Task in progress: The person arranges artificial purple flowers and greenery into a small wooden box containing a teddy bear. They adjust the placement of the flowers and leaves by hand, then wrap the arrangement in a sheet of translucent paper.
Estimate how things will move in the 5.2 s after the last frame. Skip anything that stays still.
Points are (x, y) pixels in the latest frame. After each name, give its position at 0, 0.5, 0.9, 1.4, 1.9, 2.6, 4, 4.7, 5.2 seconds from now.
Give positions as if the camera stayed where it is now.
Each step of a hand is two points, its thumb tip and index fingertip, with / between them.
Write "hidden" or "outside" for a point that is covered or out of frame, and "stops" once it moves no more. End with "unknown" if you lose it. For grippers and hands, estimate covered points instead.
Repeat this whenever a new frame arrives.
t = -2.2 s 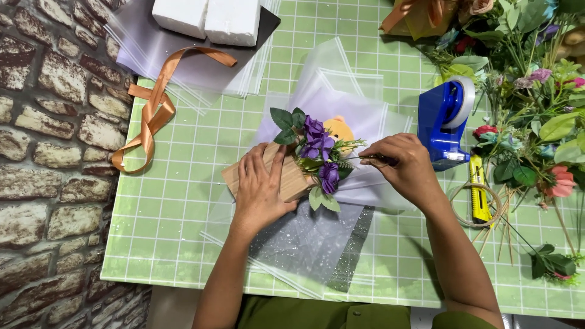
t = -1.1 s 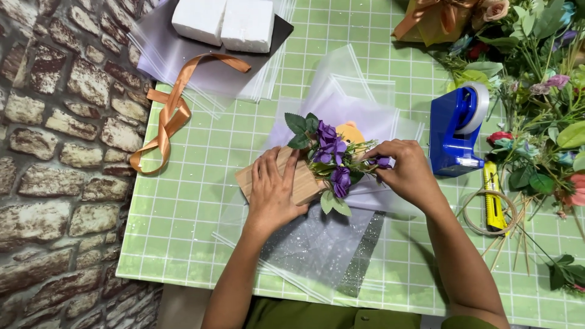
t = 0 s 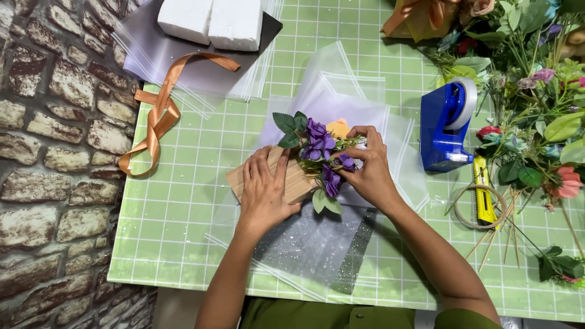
box bouquet with teddy bear, purple roses and lilac wrap: (302, 169) (301, 171) (323, 182) (319, 186) (312, 191) stops
purple flower sprig with fern: (346, 162) (353, 153) (353, 153) (353, 153) (328, 156) (323, 160) (330, 163) (329, 162) (333, 172)
purple flower sprig with fern: (320, 149) (320, 149) (320, 149) (320, 149) (297, 158) (292, 166) (302, 166) (299, 168) (292, 166)
left hand: (297, 207)/(287, 151) (298, 207)/(289, 150) (331, 210)/(306, 169) (290, 187)/(279, 164) (303, 159)/(298, 143) (296, 160)/(291, 147) (318, 187)/(315, 169) (310, 179)/(314, 171) (293, 178)/(298, 161)
right hand: (332, 166)/(331, 160) (367, 178)/(385, 162) (345, 201)/(370, 168) (376, 165)/(380, 144) (329, 169)/(328, 141) (314, 158)/(316, 150) (325, 190)/(335, 175) (311, 197)/(332, 139) (322, 188)/(333, 178)

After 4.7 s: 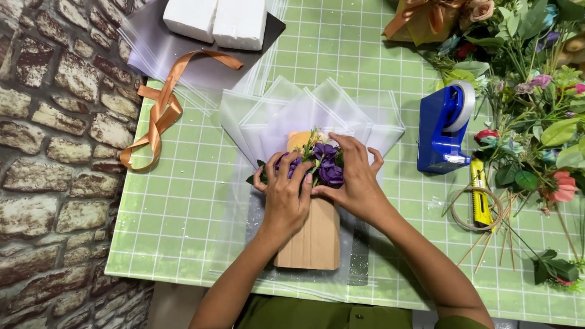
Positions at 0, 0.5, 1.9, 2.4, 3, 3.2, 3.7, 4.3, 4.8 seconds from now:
box bouquet with teddy bear, purple roses and lilac wrap: (307, 188) (309, 188) (307, 188) (306, 188) (306, 188) (306, 188) (307, 188) (302, 180) (287, 172)
purple flower sprig with fern: (326, 152) (333, 166) (336, 159) (326, 154) (326, 162) (326, 166) (322, 161) (324, 152) (311, 164)
purple flower sprig with fern: (297, 163) (290, 159) (284, 165) (273, 163) (271, 163) (274, 162) (299, 159) stops
translucent glitter-speckled wrapping sheet: (301, 226) (301, 226) (301, 226) (301, 226) (301, 226) (301, 226) (301, 226) (301, 226) (262, 224)
left hand: (308, 175)/(312, 168) (292, 174)/(297, 157) (298, 178)/(308, 169) (297, 169)/(284, 138) (295, 167)/(285, 140) (299, 168)/(295, 146) (294, 186)/(281, 178) (325, 211)/(293, 182) (273, 219)/(256, 159)
right hand: (309, 193)/(331, 137) (320, 185)/(331, 175) (324, 186)/(329, 184) (325, 184)/(336, 154) (324, 190)/(322, 177) (319, 189)/(326, 178) (324, 185)/(326, 188) (321, 181)/(316, 169) (306, 186)/(300, 182)

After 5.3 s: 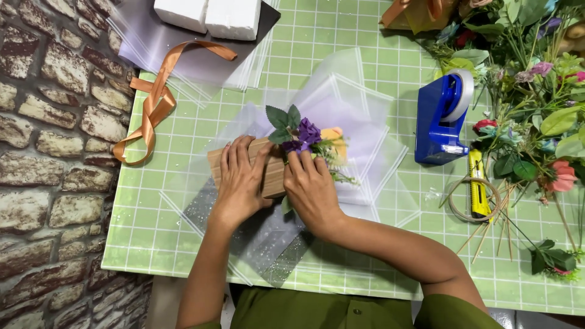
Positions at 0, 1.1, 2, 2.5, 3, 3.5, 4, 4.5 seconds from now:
purple flower sprig with fern: (312, 160) hidden hidden (386, 180) stops
purple flower sprig with fern: (295, 144) (295, 144) (362, 123) (378, 128) (394, 156) (361, 169) stops
left hand: (267, 207)/(270, 147) (272, 200)/(277, 140) (256, 190)/(266, 133) (257, 186)/(267, 130) (254, 187)/(267, 131) (261, 188)/(278, 140) (312, 206)/(308, 176) (285, 190)/(295, 179)
right hand: (293, 170)/(293, 170) (335, 171)/(357, 136) (345, 158)/(339, 140) (369, 148)/(361, 144) (377, 179)/(371, 179) (339, 188)/(337, 190) stops

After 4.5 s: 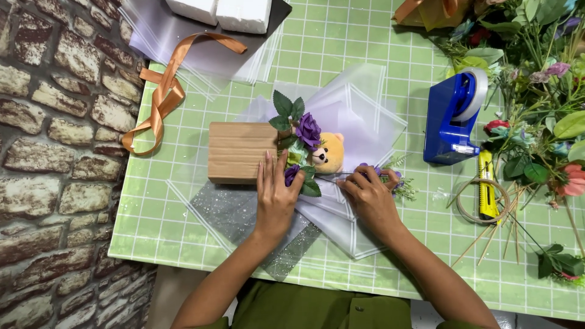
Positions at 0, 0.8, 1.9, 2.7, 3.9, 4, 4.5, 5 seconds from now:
purple flower sprig with fern: (367, 172) (365, 169) (350, 169) (345, 164) (345, 164) (344, 163) (347, 164) (335, 175)
left hand: (290, 188)/(300, 176) (287, 179)/(288, 167) (288, 181)/(289, 169) (291, 182)/(291, 170) (238, 154)/(211, 138) (238, 155)/(210, 140) (240, 153)/(209, 134) (249, 155)/(219, 137)
right hand: (343, 186)/(342, 188) (346, 187)/(339, 190) (329, 187)/(323, 190) (328, 182)/(321, 182) (322, 181)/(321, 186) (321, 180)/(320, 186) (318, 178)/(318, 182) (332, 185)/(329, 188)

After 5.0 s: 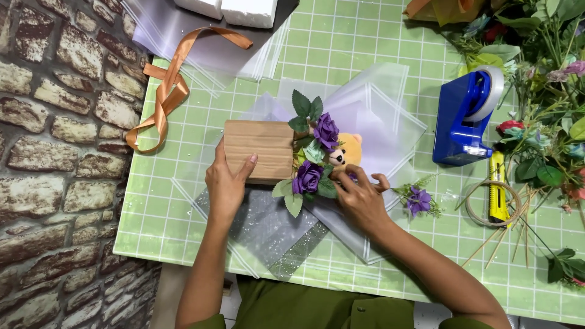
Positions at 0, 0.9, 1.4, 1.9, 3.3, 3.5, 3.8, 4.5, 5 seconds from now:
box bouquet with teddy bear, purple roses and lilac wrap: (298, 154) (298, 153) (299, 154) (289, 150) (295, 136) (299, 135) (305, 135) (316, 135) (314, 134)
purple flower sprig with fern: (416, 199) (416, 199) (424, 197) (443, 165) (381, 202) (383, 212) (378, 224) (367, 209) (358, 216)
purple flower sprig with fern: (346, 178) (339, 185) (301, 180) stops
translucent glitter-speckled wrapping sheet: (271, 211) (271, 211) (271, 211) (271, 211) (258, 199) (253, 192) (249, 186) stops
left hand: (256, 155)/(226, 135) (258, 154)/(230, 138) (313, 177)/(294, 149) (285, 189)/(293, 186) (282, 169)/(277, 155) (277, 165)/(280, 147) (267, 156)/(283, 139) (303, 166)/(311, 140) (346, 162)/(339, 119)
right hand: (340, 186)/(337, 188) (334, 191)/(332, 197) (377, 186)/(377, 186) (408, 166)/(397, 160) (358, 165)/(358, 164) (365, 174)/(366, 178) (361, 181)/(361, 186) (350, 169)/(350, 166) (346, 173)/(350, 174)

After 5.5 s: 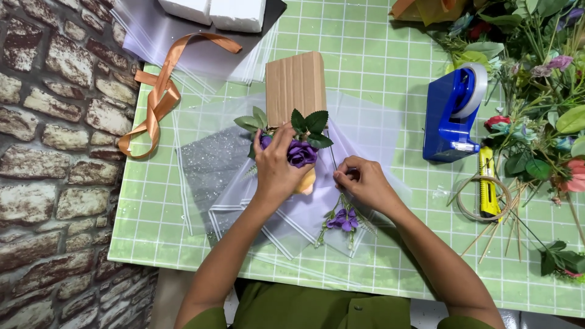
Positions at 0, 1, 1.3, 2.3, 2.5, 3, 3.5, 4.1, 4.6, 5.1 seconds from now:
purple flower sprig with fern: (343, 217) (323, 208) (328, 208) (330, 204) (328, 207) (322, 204) stops
left hand: (318, 158)/(299, 137) (324, 163)/(304, 140) (326, 162)/(306, 140) (326, 163)/(320, 136) (320, 164)/(310, 140) (321, 164)/(312, 141) (323, 163)/(319, 135) (333, 146)/(329, 130) (315, 141)/(314, 110) (315, 140)/(314, 110)
right hand: (334, 179)/(337, 182) (330, 168)/(330, 176) (330, 166)/(329, 172) (332, 164)/(332, 169) (335, 167)/(336, 175) (330, 162)/(330, 171) (331, 151)/(330, 154) (331, 142)/(330, 158) (330, 144)/(330, 148) (331, 141)/(329, 148)

